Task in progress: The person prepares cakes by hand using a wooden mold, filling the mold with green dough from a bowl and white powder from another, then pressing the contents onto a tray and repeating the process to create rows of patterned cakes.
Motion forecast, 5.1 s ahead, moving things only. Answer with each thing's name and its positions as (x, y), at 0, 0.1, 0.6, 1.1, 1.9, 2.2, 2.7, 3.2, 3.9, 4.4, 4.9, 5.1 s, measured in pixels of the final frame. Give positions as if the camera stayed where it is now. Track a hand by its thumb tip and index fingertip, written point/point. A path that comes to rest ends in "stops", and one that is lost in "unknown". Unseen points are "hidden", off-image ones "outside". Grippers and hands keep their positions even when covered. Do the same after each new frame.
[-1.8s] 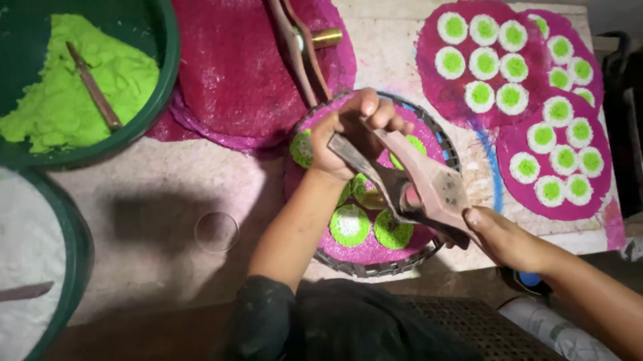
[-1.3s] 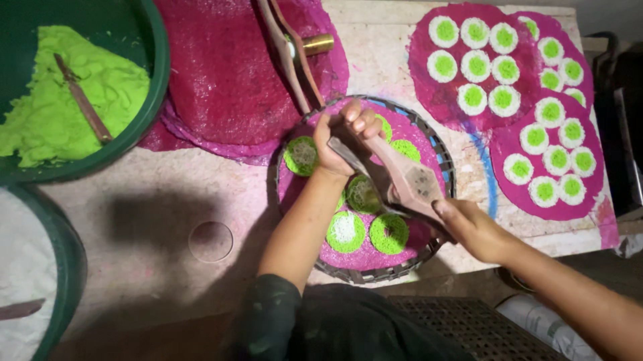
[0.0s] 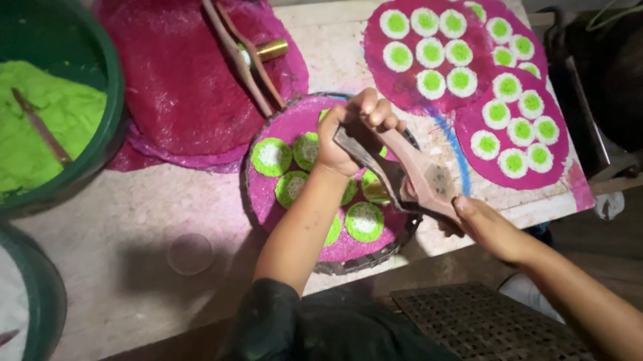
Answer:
wooden press with brass nozzle for white dough: (422, 183) (423, 175) (423, 161) (407, 126) (375, 95) (347, 97) (310, 110) (172, 226) (154, 210) stops
pink mat with nine green, white-centred cakes: (330, 183) (330, 183) (330, 183) (330, 183) (330, 183) (330, 183) (330, 183) (330, 183) (335, 178) (339, 186) (479, 178) (505, 172)
left hand: (343, 111)/(361, 118) (346, 103)/(364, 110) (357, 96)/(368, 106) (337, 56)/(348, 67) (292, 14)/(316, 22) (271, 32)/(290, 46) outside/(234, 28) (199, 143)/(206, 168) (268, 210)/(250, 197) (277, 215)/(276, 197) (415, 147)/(428, 127) (448, 134)/(462, 121)
right hand: (459, 199)/(439, 224) (463, 189)/(451, 215) (454, 174)/(448, 196) (438, 140)/(438, 163) (405, 106)/(406, 135) (373, 103)/(377, 123) (345, 119)/(341, 137) (422, 159)/(423, 153) (407, 163)/(413, 160) (418, 163)/(413, 147) (582, 179)/(589, 157) (590, 192)/(598, 177)

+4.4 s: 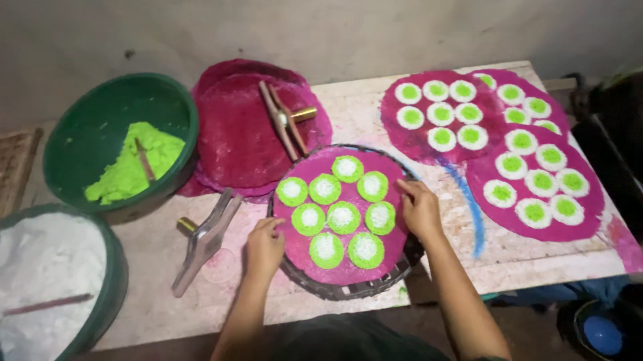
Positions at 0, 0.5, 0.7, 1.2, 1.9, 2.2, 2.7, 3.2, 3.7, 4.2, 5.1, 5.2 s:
pink mat with nine green, white-centred cakes: (340, 216) (464, 208) (504, 210) (491, 219) (468, 218) stops
round dark woven tray: (347, 222) (347, 222) (347, 222) (338, 215) (325, 221) (318, 221) (318, 221) (318, 221) (318, 221) (318, 221) (318, 212) (315, 213)
round reddish-pink mesh mat: (251, 132) (251, 132) (251, 132) (251, 132) (251, 132) (251, 132) (230, 123) (186, 120) (266, 115) (341, 213) (328, 209) (324, 211)
left hand: (283, 232)/(284, 218) (398, 179)/(407, 163) (441, 176)/(452, 164) (404, 171)/(411, 156) (214, 275)/(204, 258) (210, 282)/(213, 270) (205, 286)/(204, 278) (207, 283)/(208, 274) (229, 274)/(224, 260) (275, 241)/(276, 234) (276, 257)/(279, 245) (275, 257)/(278, 245)
right hand: (405, 196)/(399, 181) (560, 203)/(558, 181) (593, 224)/(596, 208) (551, 265)/(555, 255) (330, 209)/(329, 197) (224, 193)/(219, 182) (233, 157)/(229, 152) (157, 107)/(141, 104) (305, 85)/(303, 77) (393, 185)/(395, 191) (300, 268)/(297, 255) (285, 261)/(285, 236)

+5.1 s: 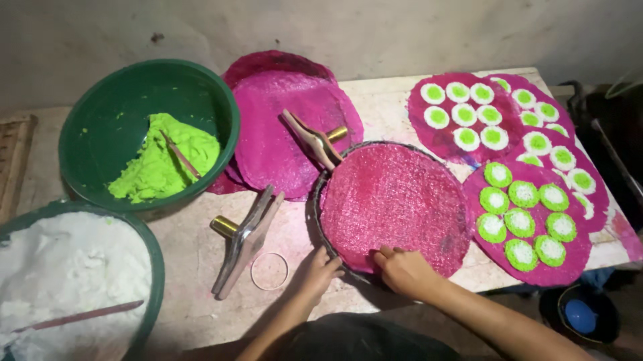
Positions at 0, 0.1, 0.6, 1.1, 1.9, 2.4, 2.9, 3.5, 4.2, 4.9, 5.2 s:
wooden press with brass nozzle for white dough: (246, 239) (246, 239) (246, 239) (246, 239) (387, 181) (389, 331) (224, 330) (78, 288) outside outside outside
wooden press with brass nozzle for green dough: (318, 142) (318, 142) (313, 139) (282, 139) (271, 117) stops
thin white ring: (269, 271) (269, 271) (269, 271) (274, 279) (367, 240) (348, 212) stops
flat wooden spatula stick: (82, 316) (82, 316) (82, 316) (82, 316) (82, 316) (82, 316) (82, 316) (69, 296) (55, 273) (49, 300) (24, 298)
left hand: (340, 258)/(338, 245) (339, 258)/(338, 246) (276, 288)/(271, 272) (268, 302)/(268, 299) (359, 244)/(353, 223) (389, 344)/(393, 336) (173, 355)/(196, 336) (72, 332)/(87, 315) outside outside outside
right hand: (381, 271)/(377, 258) (368, 263)/(365, 238) (308, 150)/(334, 136) (272, 182)/(272, 153) (402, 222)/(403, 213) outside/(454, 325) outside/(358, 333) (29, 273)/outside (99, 270)/(92, 256) (92, 281)/(76, 290) (88, 274)/(43, 299)

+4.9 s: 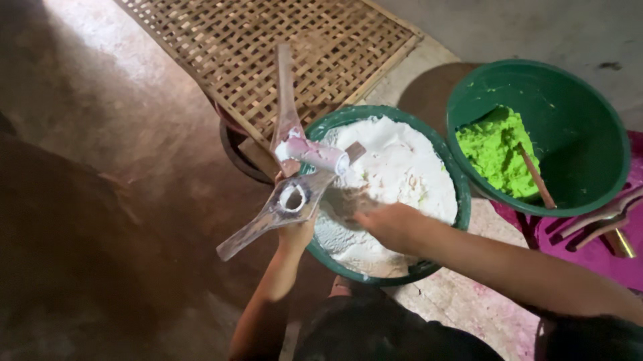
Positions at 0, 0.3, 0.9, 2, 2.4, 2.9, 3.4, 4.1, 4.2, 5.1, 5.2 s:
wooden press with brass nozzle for white dough: (294, 183) (300, 172) (364, 184) (364, 188) (357, 153) (359, 142) (370, 194) (338, 166) (356, 167) (366, 169) (466, 268)
flat wooden spatula stick: (357, 218) (398, 243) (458, 216) (479, 236) (409, 224) (407, 226) (472, 234) (421, 208) (387, 177) (374, 257) (374, 257)
left hand: (316, 196)/(313, 183) (320, 184)/(302, 159) (376, 211)/(379, 176) (363, 207)/(367, 167) (378, 171)/(359, 128) (365, 157)/(358, 122) (370, 217)/(377, 182) (358, 182)/(352, 144) (368, 182)/(355, 146) (365, 207)/(375, 187) (408, 291)/(428, 280)
right hand: (380, 229)/(362, 219) (433, 261)/(391, 244) (420, 226)/(415, 215) (447, 241)/(434, 220) (418, 237)/(409, 202) (421, 239)/(414, 208) (426, 241)/(417, 223) (460, 243)/(441, 209) (421, 224)/(414, 193) (429, 246)/(429, 193) (542, 268)/(494, 192)

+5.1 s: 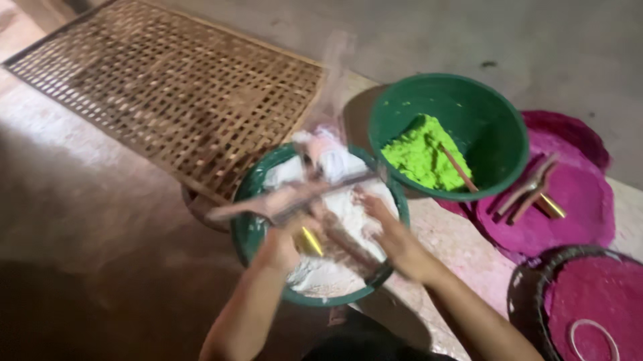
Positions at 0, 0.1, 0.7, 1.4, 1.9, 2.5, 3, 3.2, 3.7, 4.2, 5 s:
wooden press with brass nozzle for white dough: (304, 191) (400, 249) outside outside outside outside outside outside outside outside outside
thin white ring: (593, 343) (593, 343) (593, 343) (593, 343) (593, 343) (593, 343) (593, 343) (593, 343) (593, 343) outside (614, 334)
left hand: (313, 224)/(319, 205) (368, 289)/(384, 274) outside outside outside (588, 272)/(607, 275) (616, 273)/(637, 281) (606, 262)/(630, 274) (639, 284)/outside outside/(638, 351) outside
right hand: (374, 242)/(362, 196) (449, 228)/(403, 179) outside outside outside outside outside outside outside outside outside

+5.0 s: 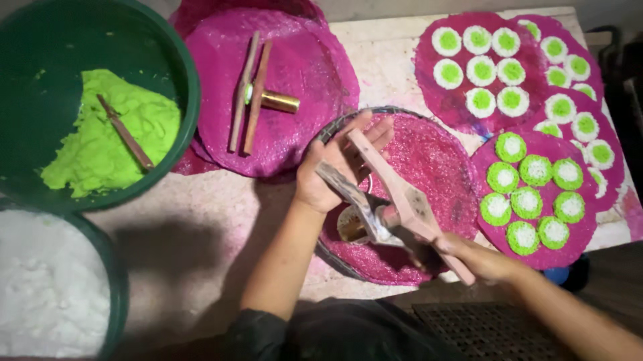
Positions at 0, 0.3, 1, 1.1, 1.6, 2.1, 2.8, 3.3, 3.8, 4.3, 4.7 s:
wooden press with brass nozzle for white dough: (394, 214) (387, 166) (370, 147) (364, 145) (380, 164) (499, 194) (520, 229) (507, 216) (497, 224) (460, 214) (386, 219)
thin white ring: (354, 183) (354, 183) (354, 183) (354, 183) (354, 183) (350, 177) (371, 141) (357, 182) (337, 184) (356, 198) (354, 197)
left hand: (311, 148)/(366, 122) (295, 121)/(311, 113) (289, 107)/(301, 111) (282, 99)/(297, 106) (300, 123)/(320, 120) (366, 196)/(345, 142) (314, 162)/(315, 143) (343, 212)/(347, 192) (321, 184)/(322, 164) (349, 202)/(340, 166) (371, 186)/(384, 167)
right hand: (447, 234)/(425, 246) (430, 173)/(429, 209) (397, 159)/(411, 179) (391, 158)/(404, 172) (421, 175)/(423, 194) (538, 234)/(486, 210) (544, 277)/(497, 245) (537, 261)/(468, 225) (525, 272)/(468, 229) (480, 264)/(435, 234) (432, 244)/(429, 191)

